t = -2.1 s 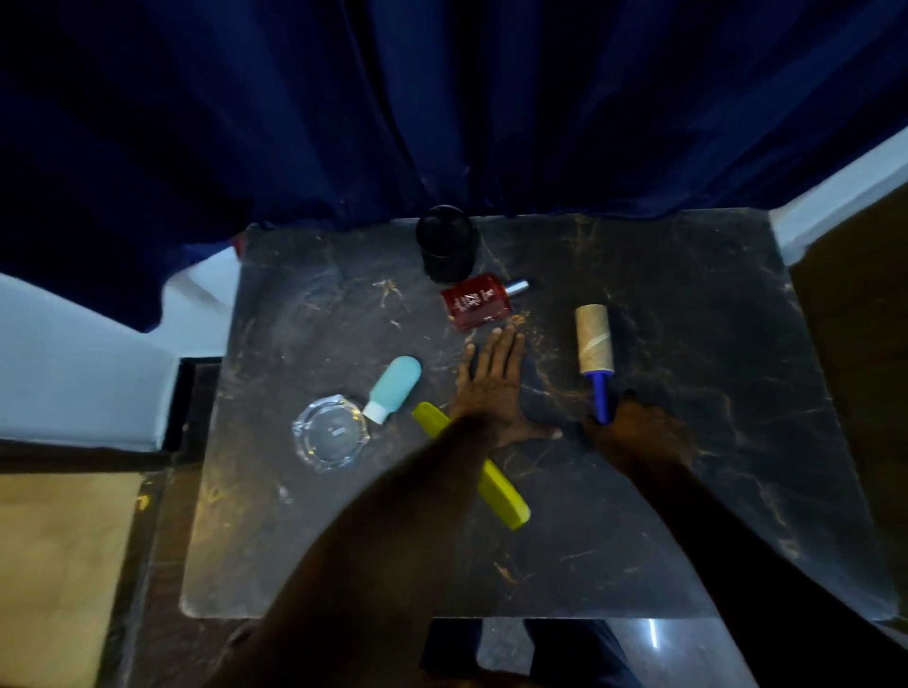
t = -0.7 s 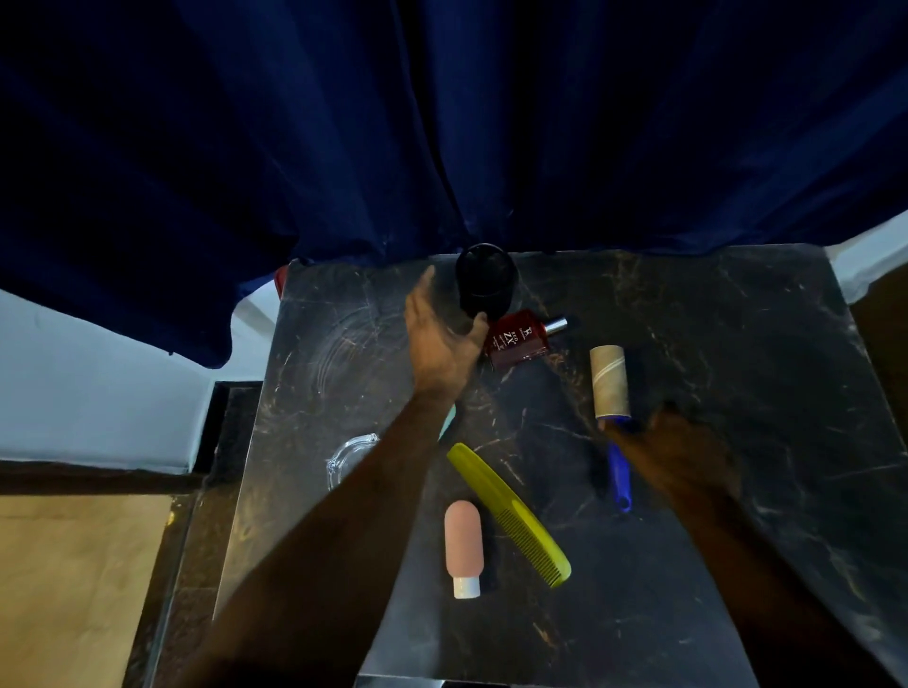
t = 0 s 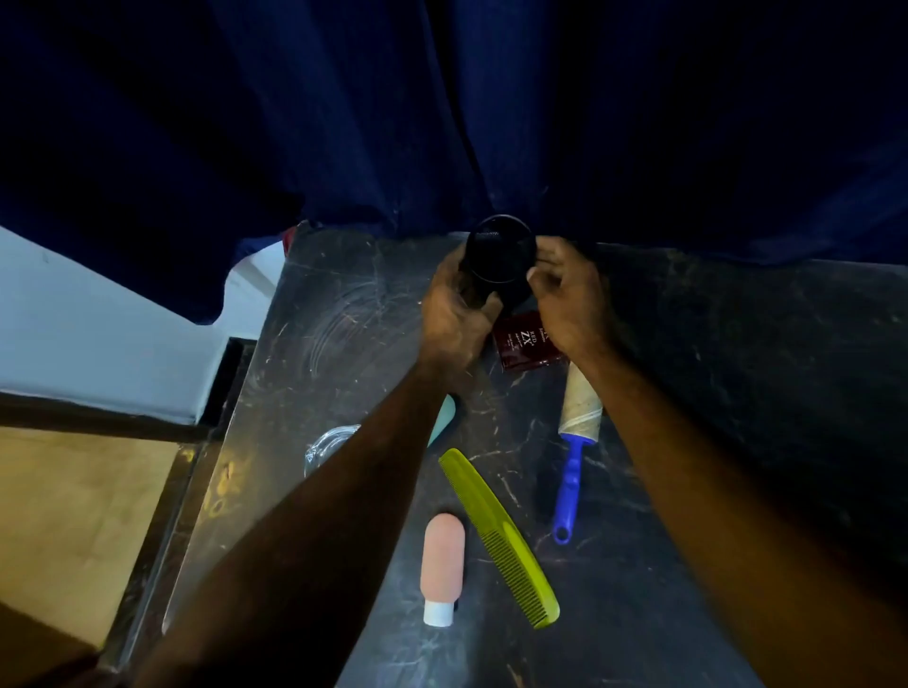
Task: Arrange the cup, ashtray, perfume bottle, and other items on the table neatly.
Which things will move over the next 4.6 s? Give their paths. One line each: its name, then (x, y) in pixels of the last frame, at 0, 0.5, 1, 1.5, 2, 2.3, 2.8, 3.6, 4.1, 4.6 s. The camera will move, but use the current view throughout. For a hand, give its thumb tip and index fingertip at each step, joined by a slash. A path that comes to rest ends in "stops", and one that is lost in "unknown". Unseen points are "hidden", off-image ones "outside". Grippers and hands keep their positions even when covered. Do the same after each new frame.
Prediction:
black mesh cup: (499, 257) (445, 277) (324, 347) (277, 361) (294, 358) (300, 356) stops
clear glass ashtray: (329, 448) (329, 448) (329, 448) (329, 448) (329, 448) (329, 448) (329, 448) (329, 448) (335, 468) (298, 470)
left hand: (497, 305)/(472, 254) (441, 331)/(400, 271) (327, 404)/(280, 347) (270, 405)/(232, 346) (279, 408)/(259, 352) (284, 399)/(262, 351) (286, 400)/(264, 353) (271, 443)/(253, 401) (315, 471)/(308, 447) (276, 475)/(271, 464)
right hand: (533, 272)/(534, 241) (486, 294)/(481, 254) (367, 367)/(352, 332) (310, 378)/(298, 352) (315, 376)/(312, 348) (318, 373)/(313, 349) (319, 374)/(317, 349) (381, 435)/(385, 436) (372, 429)/(385, 427) (329, 432)/(330, 423)

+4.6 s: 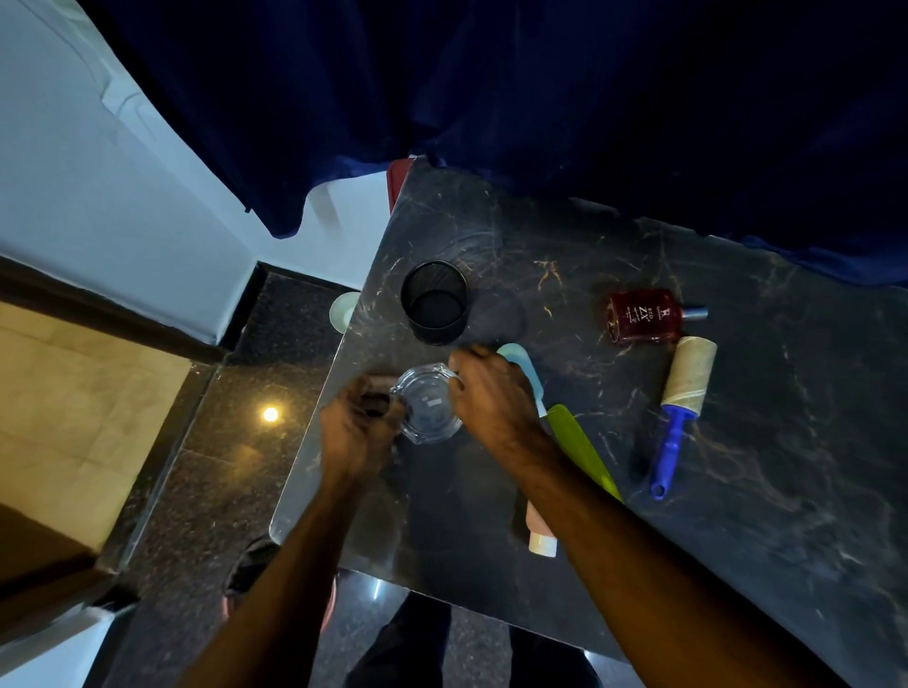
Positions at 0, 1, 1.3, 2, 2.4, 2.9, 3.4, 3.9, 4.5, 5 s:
red perfume bottle: (644, 315) (644, 315) (644, 315) (644, 315) (644, 315) (667, 322) (668, 300) (659, 334) (626, 316) (560, 301)
left hand: (404, 404)/(398, 393) (390, 399)/(384, 385) (391, 401)/(385, 387) (473, 398)/(479, 384) (607, 385)/(623, 360) (664, 348)/(682, 281) (677, 329)/(677, 263) (674, 362)/(651, 290) (645, 337)/(607, 274) (576, 315)/(530, 268)
right hand: (460, 372)/(457, 364) (442, 370)/(444, 365) (441, 369)/(444, 366) (554, 369)/(558, 365) (734, 291)/(734, 284) (712, 424)/(715, 431) (712, 406)/(721, 402) (711, 380)/(719, 379) (640, 318)/(647, 300) (574, 312)/(583, 282)

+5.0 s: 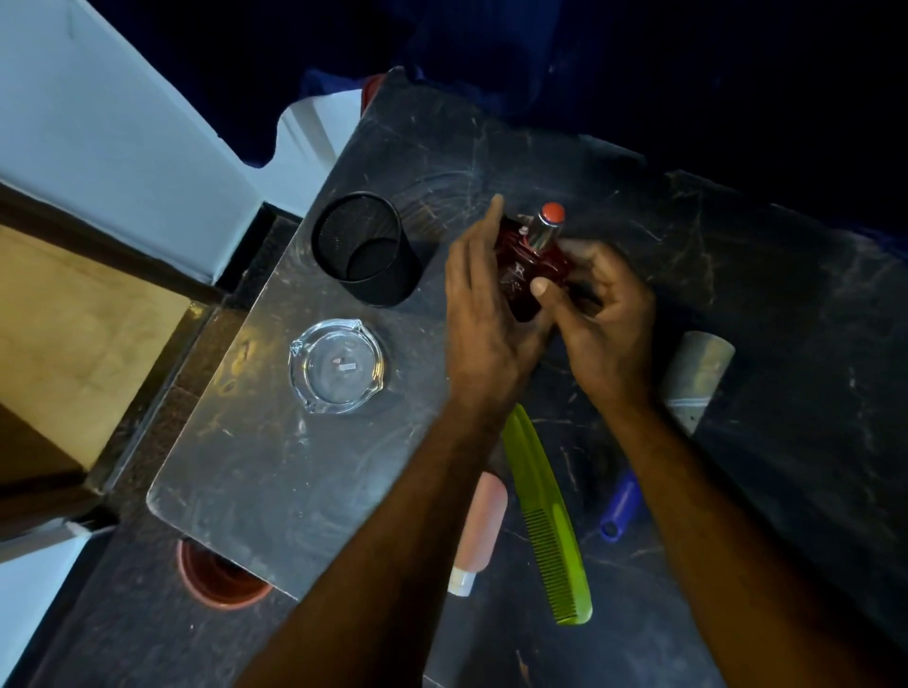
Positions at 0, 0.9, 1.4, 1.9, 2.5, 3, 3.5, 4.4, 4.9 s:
red perfume bottle: (528, 265) (484, 263) stops
light blue squeeze bottle: (470, 356) (470, 356) (470, 356) (470, 356) (470, 367) (462, 352) (458, 324) stops
left hand: (547, 288)/(488, 214) (472, 311)/(436, 236) (479, 316)/(431, 240) (449, 399)/(419, 344) (457, 387)/(428, 342) (436, 365)/(433, 335) (430, 328)/(427, 305) (426, 344)/(413, 314) (425, 465)/(434, 443)
right hand: (539, 281)/(554, 239) (502, 277)/(509, 235) (506, 290)/(533, 232) (500, 369)/(516, 350) (487, 377)/(500, 343) (472, 370)/(482, 340) (468, 339)/(477, 310) (477, 347)/(493, 314) (516, 488)/(527, 471)

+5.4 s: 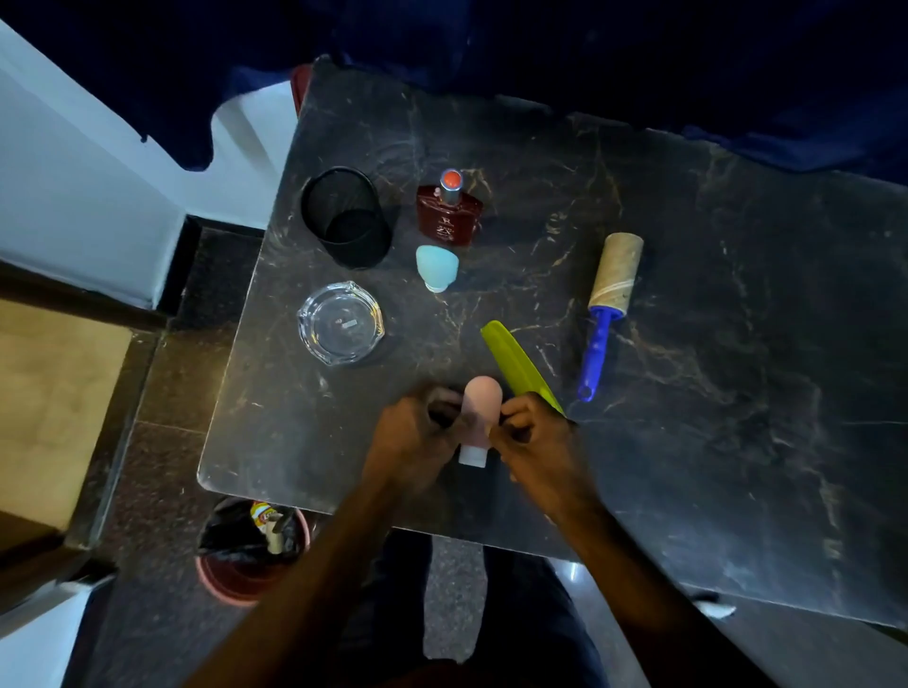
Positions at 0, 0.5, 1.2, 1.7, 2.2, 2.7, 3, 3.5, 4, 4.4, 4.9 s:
pink squeeze bottle: (480, 416) (441, 319) (426, 320) stops
yellow-green comb: (526, 376) (526, 376) (526, 376) (526, 376) (526, 376) (526, 376) (526, 376) (513, 365) (531, 361) (529, 390) (504, 301)
left hand: (480, 414)/(474, 405) (426, 349)/(415, 313) (408, 344)/(404, 311) (403, 339)/(398, 308) (403, 338)/(398, 304) (401, 338)/(394, 302) (391, 367)/(385, 335) (481, 419)/(489, 396) (497, 411)/(516, 392) (500, 404)/(509, 384) (463, 379)/(468, 385)
right hand: (489, 430)/(501, 419) (445, 334)/(452, 312) (431, 331)/(438, 306) (431, 330)/(436, 304) (431, 332)/(435, 303) (437, 338)/(442, 301) (493, 358)/(497, 322) (523, 393)/(538, 359) (517, 383)/(542, 352) (536, 357)/(532, 365) (528, 275)/(516, 281)

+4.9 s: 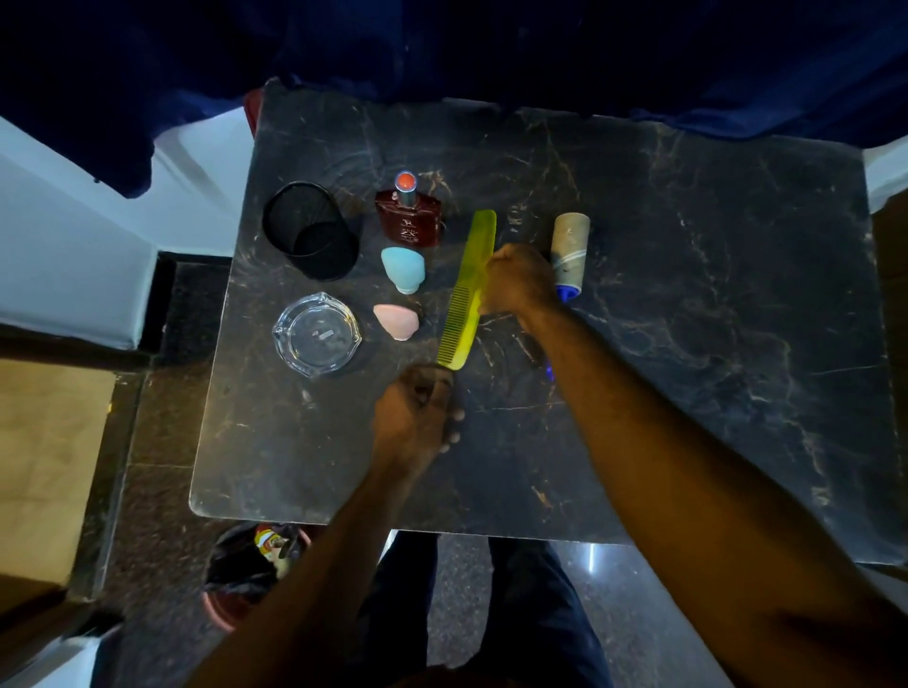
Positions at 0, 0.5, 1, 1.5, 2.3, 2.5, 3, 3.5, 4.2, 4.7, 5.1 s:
lint roller with blue handle: (567, 281) (567, 281) (567, 281) (567, 281) (567, 281) (567, 281) (567, 281) (533, 277) (528, 326) (529, 331) (520, 331)
left hand: (443, 374)/(448, 380) (440, 367)/(444, 368) (433, 367)/(440, 372) (427, 371)/(434, 375) (450, 381)/(444, 370) (449, 381)/(444, 371) (449, 378)/(441, 370) (521, 355)/(516, 346) (507, 425)/(496, 392) (508, 417)/(498, 393) (504, 414)/(497, 392)
right hand: (494, 266)/(484, 273) (495, 264)/(486, 273) (483, 269)/(484, 277) (479, 266)/(485, 271) (476, 270)/(491, 269) (476, 270)/(489, 270) (475, 270)/(489, 271) (525, 310)/(540, 322) (504, 377)/(517, 384) (508, 371)/(514, 376) (496, 368)/(506, 370)

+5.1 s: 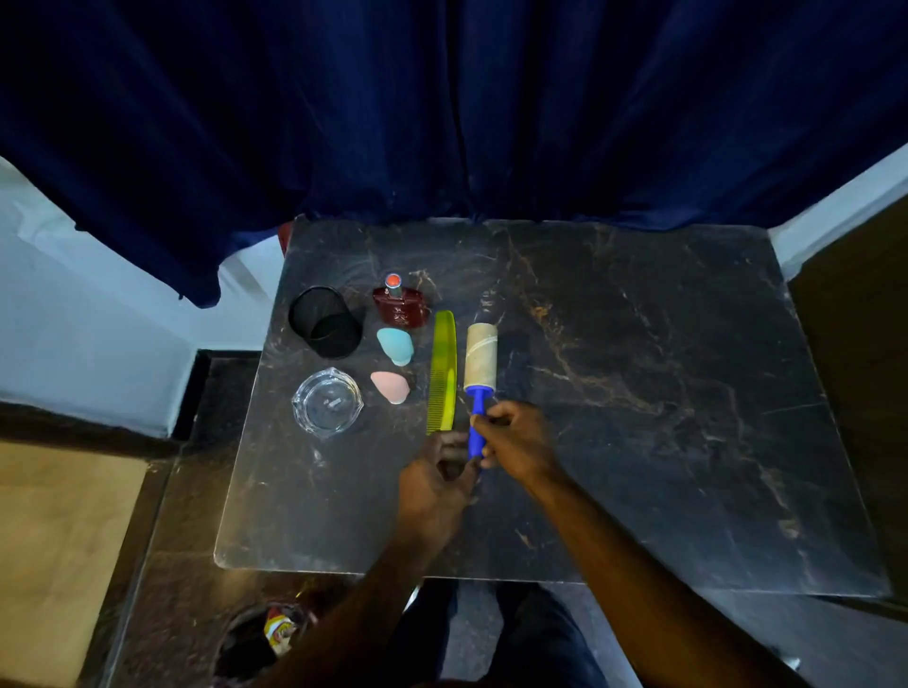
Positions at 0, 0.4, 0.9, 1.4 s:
left hand: (479, 458)/(471, 437) (471, 453)/(471, 438) (465, 453)/(461, 439) (458, 450)/(457, 436)

